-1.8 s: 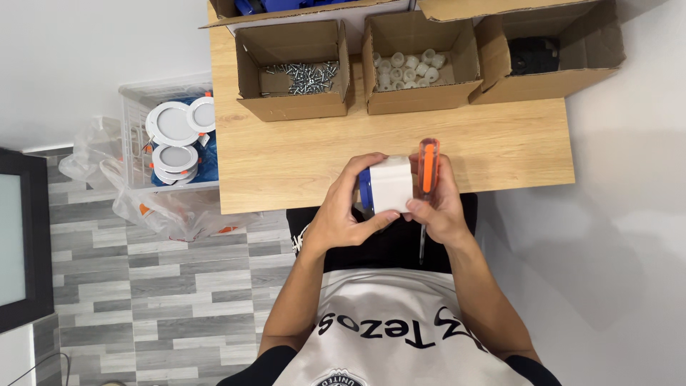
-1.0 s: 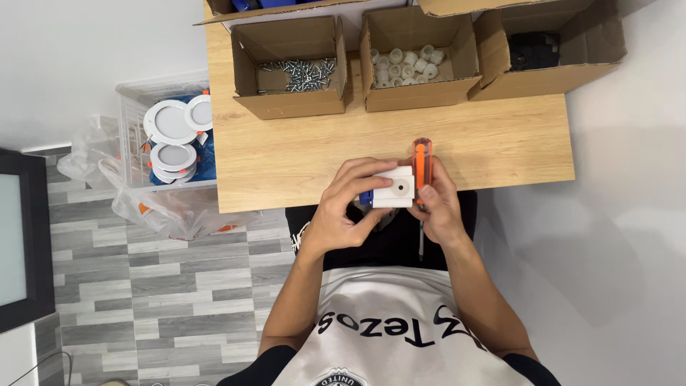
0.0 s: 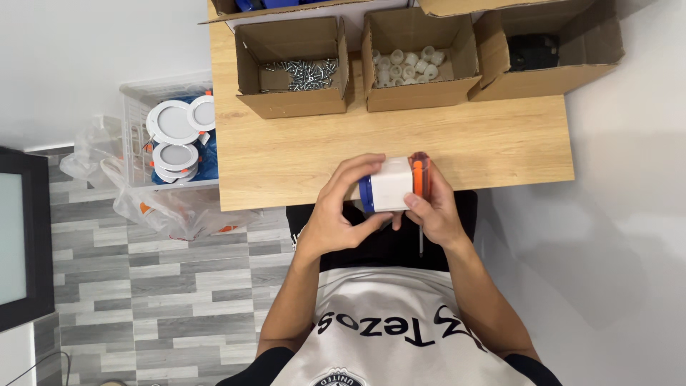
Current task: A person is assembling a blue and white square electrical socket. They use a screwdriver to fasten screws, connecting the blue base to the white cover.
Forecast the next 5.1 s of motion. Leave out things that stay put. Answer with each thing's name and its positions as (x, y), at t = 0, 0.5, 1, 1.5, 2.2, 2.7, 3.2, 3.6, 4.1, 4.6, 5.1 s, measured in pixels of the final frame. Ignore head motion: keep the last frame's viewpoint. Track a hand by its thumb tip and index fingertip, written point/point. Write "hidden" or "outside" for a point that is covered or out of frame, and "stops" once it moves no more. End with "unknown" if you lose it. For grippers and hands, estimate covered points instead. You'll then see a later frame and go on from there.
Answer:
assembled white and blue socket: (387, 187) (377, 187) (374, 191) (273, 201) (191, 151) (212, 155) stops
orange-handled screwdriver: (420, 197) (415, 200) (420, 197) (439, 167) (452, 134) (456, 133) (463, 127) (461, 125) (466, 122) stops
blue socket base with black core: hidden hidden hidden hidden hidden hidden hidden hidden outside (352, 129) (381, 151)
left hand: (393, 215)/(381, 165) (386, 207)/(374, 163) (384, 211)/(367, 149) (279, 196)/(276, 170) (210, 150)/(183, 136) (168, 94)/(155, 85) outside outside outside (358, 141)/(348, 112) (382, 163)/(386, 149)
right hand: (407, 195)/(402, 159) (392, 216)/(399, 153) (389, 213)/(399, 163) (421, 162)/(426, 151) (406, 135)/(407, 126) (406, 144)/(406, 127) (415, 134)/(412, 120) (412, 132)/(411, 115) (416, 130)/(415, 112) (433, 123)/(436, 107) (528, 32)/(534, 21)

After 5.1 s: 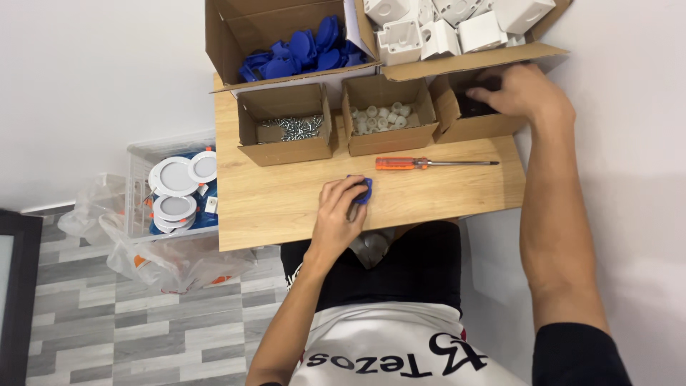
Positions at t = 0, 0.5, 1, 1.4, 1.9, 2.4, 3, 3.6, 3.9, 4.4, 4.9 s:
blue socket base with black core: (361, 191) (359, 197) (361, 201) (367, 205) (373, 203) (376, 201) stops
black rubber gasket: hidden hidden (487, 96) (470, 112) (405, 188) (402, 198) (385, 227) (379, 195) stops
left hand: (363, 202)/(365, 190) (376, 208)/(365, 190) (378, 212)/(362, 184) (387, 225)/(363, 187) (383, 218)/(369, 189) (380, 222)/(368, 182) (380, 232)/(382, 225) (370, 206)/(374, 202) (370, 204)/(374, 198) (370, 205)/(373, 200) (379, 212)/(371, 196)
right hand: (470, 94)/(474, 85) (481, 104)/(479, 97) (494, 89)/(491, 88) (487, 114)/(488, 105) (424, 185)/(417, 176) (416, 203)/(414, 196) (392, 228)/(392, 226) (393, 201)/(387, 197) stops

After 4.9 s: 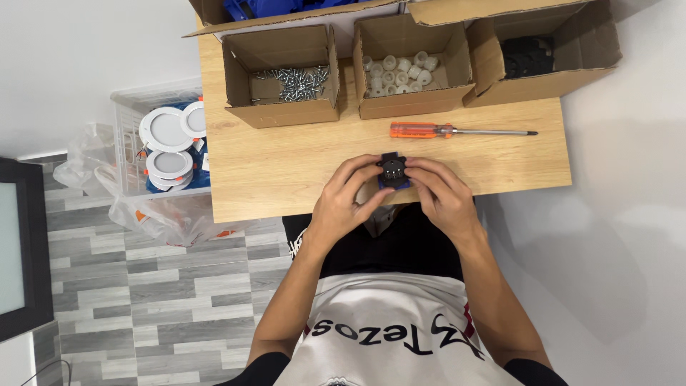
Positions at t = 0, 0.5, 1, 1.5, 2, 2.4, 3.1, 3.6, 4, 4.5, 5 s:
black rubber gasket: (392, 167) (393, 168) (395, 169) (393, 173) (390, 173) (393, 177) stops
left hand: (391, 188)/(383, 169) (394, 191)/(385, 166) (389, 187)/(388, 176) (381, 190)/(382, 190) (385, 194)/(378, 191) (393, 193)/(381, 175) (387, 195)/(386, 161) (386, 194)/(384, 165) (382, 186)/(385, 170) (377, 174)/(380, 169) (378, 176)/(381, 169)
right hand: (410, 174)/(403, 171) (410, 175)/(404, 171) (406, 177)/(401, 173) (406, 185)/(401, 186) (403, 191)/(399, 187) (408, 167)/(402, 162) (405, 170)/(405, 166) stops

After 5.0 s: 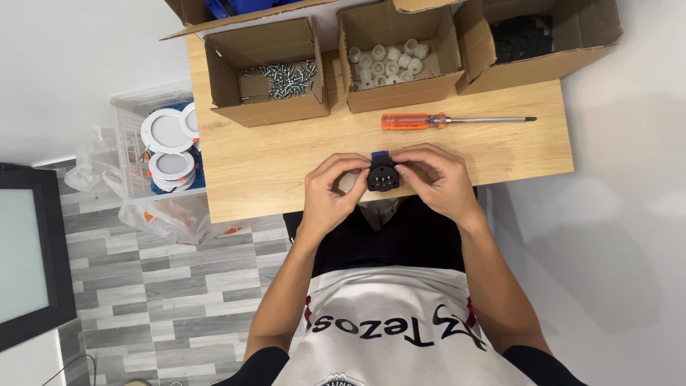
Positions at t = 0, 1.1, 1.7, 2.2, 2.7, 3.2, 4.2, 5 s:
blue socket base with black core: (383, 173) (383, 168) (362, 169) (352, 160) (349, 157) (341, 163) (403, 176) (391, 171)
black rubber gasket: (383, 174) (383, 170) (363, 170) (353, 161) (351, 159) (340, 166) (400, 181) hidden
white square socket housing: hidden hidden hidden outside (410, 63) (403, 157) (379, 176) (389, 174)
left hand: (368, 170)/(371, 163) (379, 189)/(371, 152) (373, 192)/(348, 157) (363, 184)/(336, 153) (360, 181)/(332, 139) (355, 182)/(321, 145) (403, 193)/(391, 153) (398, 196)/(384, 142)
right hand: (399, 167)/(394, 157) (402, 164)/(397, 155) (401, 149)/(394, 135) outside unknown

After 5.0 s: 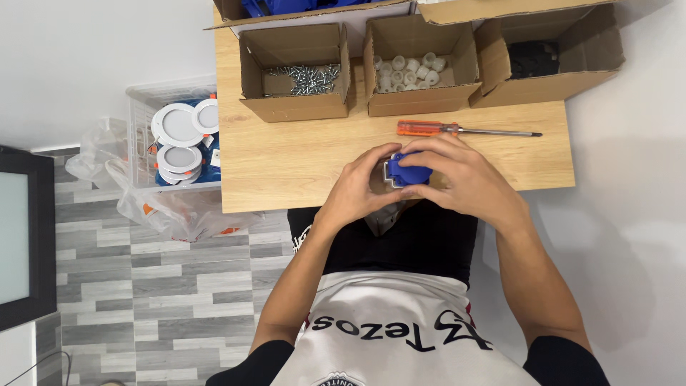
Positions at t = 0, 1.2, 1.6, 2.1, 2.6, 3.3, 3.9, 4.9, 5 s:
blue socket base with black core: (408, 170) (406, 169) (409, 170) (409, 169) (409, 168) (363, 153) (369, 164) (380, 177) (382, 180)
white square socket housing: (403, 175) (402, 173) (408, 175) (407, 174) (407, 174) (362, 160) (369, 167) (378, 182) (380, 183)
small white threaded plug: hidden hidden hidden hidden hidden (414, 121) (410, 178) (407, 184) (408, 186)
left hand: (410, 197)/(401, 145) (406, 195)/(400, 145) (413, 193)/(416, 154) (413, 193)/(417, 155) (413, 190)/(414, 153) (375, 174)/(352, 141) (381, 190)/(357, 151) (398, 196)/(367, 156) (399, 198)/(368, 157)
right hand: (405, 191)/(400, 166) (403, 192)/(403, 169) (407, 78)/(405, 70) (408, 88)/(396, 66) (403, 82)/(398, 81) (419, 130)/(410, 122) (411, 187)/(409, 171) (408, 190)/(407, 175) (408, 191)/(408, 175)

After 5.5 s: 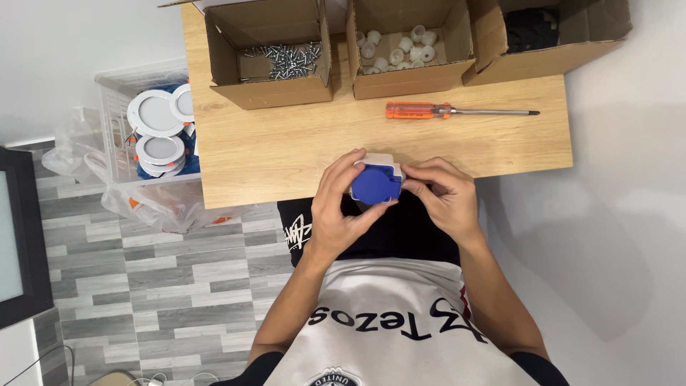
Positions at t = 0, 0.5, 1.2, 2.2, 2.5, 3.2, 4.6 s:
orange-handled screwdriver: (458, 112) (458, 112) (458, 112) (459, 113) (475, 104) (334, 24) (502, 80)
blue socket base with black core: (375, 186) (375, 183) (382, 188) (373, 160) (372, 159) (370, 158) (369, 149)
white square socket housing: (377, 172) (377, 171) (385, 171) (372, 164) (371, 162) (369, 161) (369, 154)
left hand: (395, 198)/(362, 163) (395, 200)/(356, 159) (401, 198)/(353, 165) (389, 175)/(371, 141) (389, 174)/(370, 141) (389, 175)/(369, 139) (343, 109)/(322, 85)
right hand: (403, 180)/(404, 167) (405, 182)/(406, 165) (414, 167)/(406, 170) (420, 120)/(415, 100) (475, 116)/(558, 36) (350, 29)/(353, 11) (552, 94)/(633, 69)

